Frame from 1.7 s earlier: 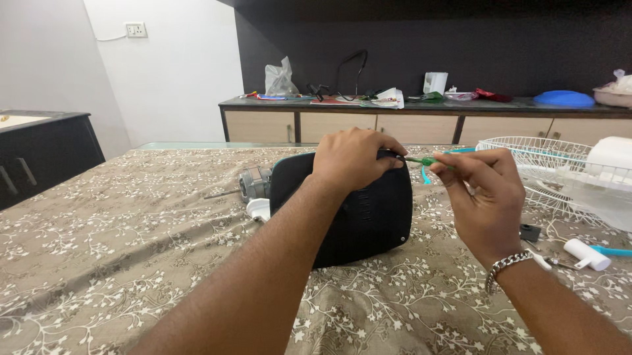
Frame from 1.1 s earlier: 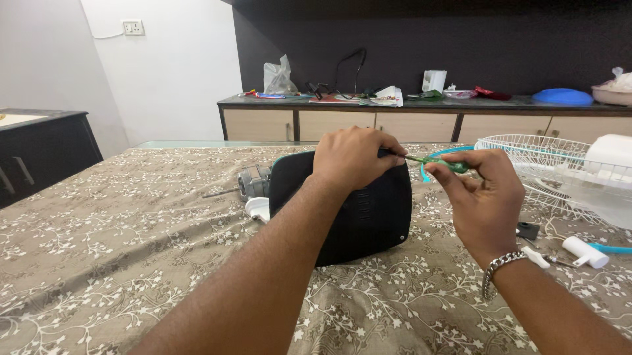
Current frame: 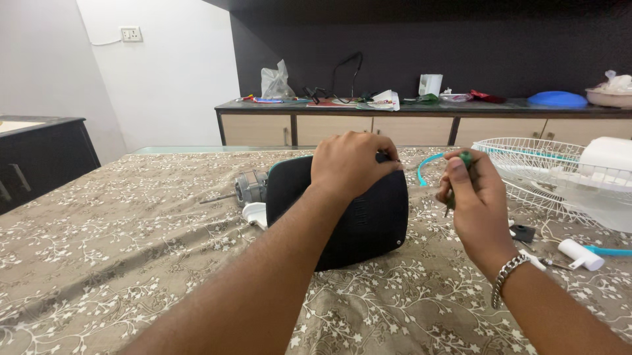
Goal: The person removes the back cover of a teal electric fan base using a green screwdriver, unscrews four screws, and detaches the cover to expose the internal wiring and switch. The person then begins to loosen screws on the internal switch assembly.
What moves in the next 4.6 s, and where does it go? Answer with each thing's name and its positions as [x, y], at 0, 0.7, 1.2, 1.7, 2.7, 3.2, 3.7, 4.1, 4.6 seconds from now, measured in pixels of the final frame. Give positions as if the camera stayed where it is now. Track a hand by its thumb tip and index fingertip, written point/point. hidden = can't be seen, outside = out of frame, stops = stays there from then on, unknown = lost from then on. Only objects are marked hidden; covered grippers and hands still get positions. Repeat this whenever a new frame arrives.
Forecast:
teal fan base with black back cover: [344, 212] [338, 209] [338, 209] [338, 209] [310, 160] [319, 162] stops
green screwdriver: [455, 184] [447, 209] [490, 207] [510, 225] [388, 179] [386, 204] [385, 204] [382, 205] [366, 206]
small silver screw: hidden [290, 262] [290, 262] [290, 262] [337, 215] [347, 220] [347, 223] [345, 223] [342, 225]
small silver screw: [399, 242] [399, 242] [399, 242] [399, 242] [366, 118] [380, 130] [385, 136] stops
left hand: [400, 170]/[390, 160] [423, 207]/[423, 195] [369, 186]/[368, 166] [288, 199]/[260, 201] [319, 202]/[334, 202] [332, 205]/[338, 204] [336, 207]/[337, 202] [335, 208]/[334, 204] [328, 205]/[330, 202]
right hand: [454, 164]/[444, 166] [434, 198]/[422, 210] [465, 220]/[477, 224] [490, 237]/[501, 240] [389, 176]/[384, 176] [383, 202]/[383, 199] [379, 203]/[385, 200] [372, 206]/[382, 203] [360, 211]/[364, 180]

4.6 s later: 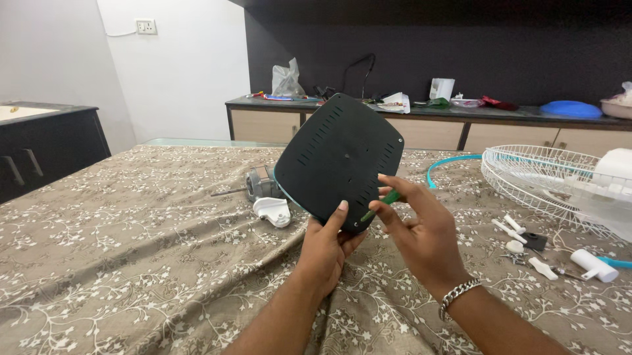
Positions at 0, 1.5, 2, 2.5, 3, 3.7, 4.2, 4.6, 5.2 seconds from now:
green screwdriver: [380, 206] [375, 216] [375, 216] [374, 218] [373, 219] [374, 216] [375, 215] [378, 212] [374, 219]
right hand: [374, 210]/[379, 180] [381, 217]/[377, 188] [374, 222]/[369, 197] [373, 230]/[375, 206] [370, 230]/[368, 200] [375, 224]/[369, 200] [378, 223]/[374, 194] [382, 220]/[380, 188] [370, 227]/[366, 193]

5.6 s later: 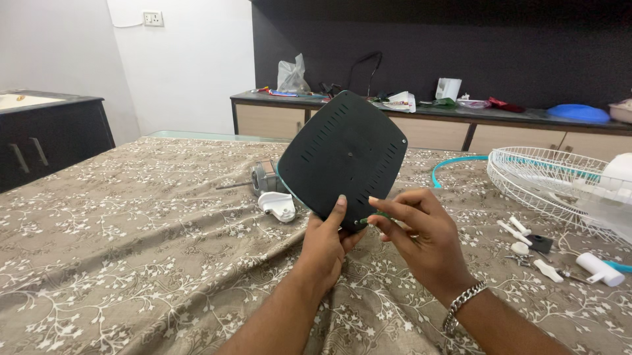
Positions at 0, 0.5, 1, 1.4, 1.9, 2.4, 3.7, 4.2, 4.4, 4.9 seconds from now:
teal fan base with black back cover: [343, 160] [342, 159] [343, 160] [344, 159] [343, 159] [355, 164] [368, 172] [373, 178] [372, 178] [375, 187]
green screwdriver: [379, 216] [381, 213] [379, 217] [379, 216] [388, 219] [392, 231] [392, 232] [392, 234] [391, 234] [416, 219]
small silver screw: [357, 222] [357, 221] [357, 223] [358, 222] [359, 223] [366, 231] [367, 237] [364, 238] hidden hidden
small silver screw: [404, 141] [402, 140] [403, 142] [404, 142] [404, 141] [414, 152] [420, 175] [420, 183] [419, 184] [411, 198]
left hand: [340, 198]/[340, 200] [339, 198]/[339, 201] [340, 199]/[339, 200] [339, 199]/[340, 199] [340, 197]/[342, 198] [356, 205]/[350, 199] [365, 214]/[352, 203] [368, 214]/[354, 210] [367, 214]/[353, 210] [348, 197]/[343, 202]
right hand: [376, 223]/[371, 197] [384, 220]/[382, 189] [379, 228]/[376, 195] [380, 226]/[374, 195] [390, 223]/[385, 203] [365, 233]/[380, 237] [372, 242]/[374, 235] [367, 242]/[380, 243] [371, 243]/[376, 241] [397, 231]/[398, 222]

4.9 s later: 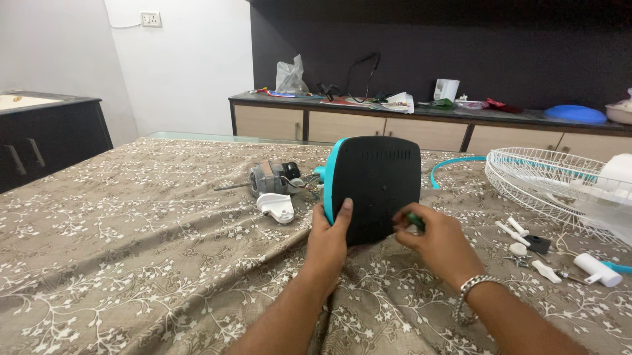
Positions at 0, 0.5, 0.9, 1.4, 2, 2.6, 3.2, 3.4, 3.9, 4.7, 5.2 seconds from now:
teal fan base with black back cover: [373, 189] [353, 184] [336, 168] [355, 184] [341, 196] [326, 194] stops
green screwdriver: [415, 221] [517, 236] [503, 216] [471, 217] [427, 218] [422, 224] [441, 198] [438, 200] [438, 206] [436, 208] [427, 208]
small silver screw: [410, 200] [403, 215] [406, 183] [412, 223] [403, 207] [395, 192] [398, 200] stops
left hand: [347, 200]/[341, 204] [310, 190]/[308, 195] [283, 191]/[293, 193] [306, 193]/[285, 190] [386, 193]/[384, 159] [385, 170]/[367, 128] [394, 184]/[371, 132] [397, 186]/[376, 132] [400, 188]/[379, 136] [397, 185]/[376, 131] [397, 185]/[374, 133]
right hand: [396, 234]/[397, 225] [497, 249]/[505, 250] [472, 218]/[478, 226] [417, 209]/[418, 230] [410, 214]/[404, 220] [445, 194]/[416, 208] [435, 199]/[437, 193] [426, 201]/[431, 195] [429, 207]/[434, 203] [425, 212]/[430, 208] [411, 213]/[414, 203]

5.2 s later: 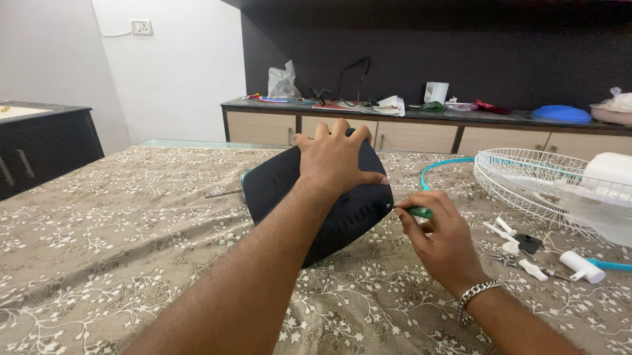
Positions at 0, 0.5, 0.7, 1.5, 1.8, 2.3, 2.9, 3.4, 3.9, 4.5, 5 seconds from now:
teal fan base with black back cover: [320, 200] [319, 201] [313, 203] [322, 203] [318, 209] [308, 185] [301, 179] stops
green screwdriver: [415, 210] [409, 205] [403, 215] [406, 225] [394, 212] [396, 190] [427, 189] [419, 190] [414, 189] [404, 188] [407, 190]
small silver screw: [388, 206] [389, 207] [378, 232] [378, 242] [377, 232] [375, 214] [373, 195] [374, 202] [375, 205] stops
left hand: [385, 188]/[362, 137] [384, 188]/[363, 138] [392, 196]/[374, 156] [407, 170]/[399, 151] [392, 215]/[396, 236] [356, 208]/[357, 210] [360, 204]/[351, 198] [364, 208]/[360, 201] stops
right hand: [399, 215]/[402, 206] [405, 216]/[405, 195] [400, 220]/[400, 203] [385, 217]/[387, 225] [374, 217]/[379, 216] [379, 182]/[380, 200] [447, 167]/[435, 173] [439, 167]/[430, 171] [427, 170]/[424, 174] [389, 191]/[397, 160] [398, 197]/[402, 168]

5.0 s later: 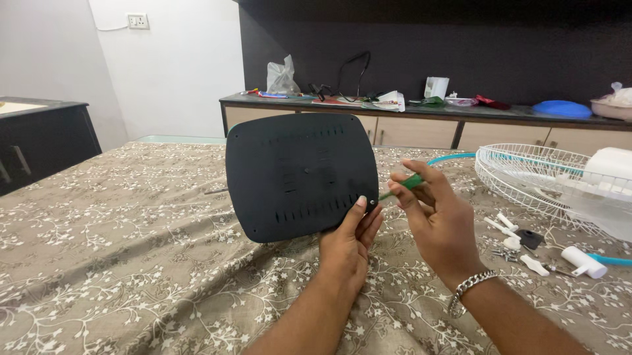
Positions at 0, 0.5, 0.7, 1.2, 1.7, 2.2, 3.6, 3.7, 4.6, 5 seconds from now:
green screwdriver: [406, 185] [402, 192] [406, 192] [397, 197] [399, 201] [395, 199] [395, 193] [395, 198] stops
right hand: [397, 192]/[401, 163] [398, 198]/[401, 173] [400, 200]/[403, 169] [395, 206]/[392, 173] [395, 207]/[392, 179] [391, 210]/[386, 178] [397, 200]/[394, 173] [395, 201]/[391, 177] [387, 196]/[391, 181] [388, 202]/[390, 176]

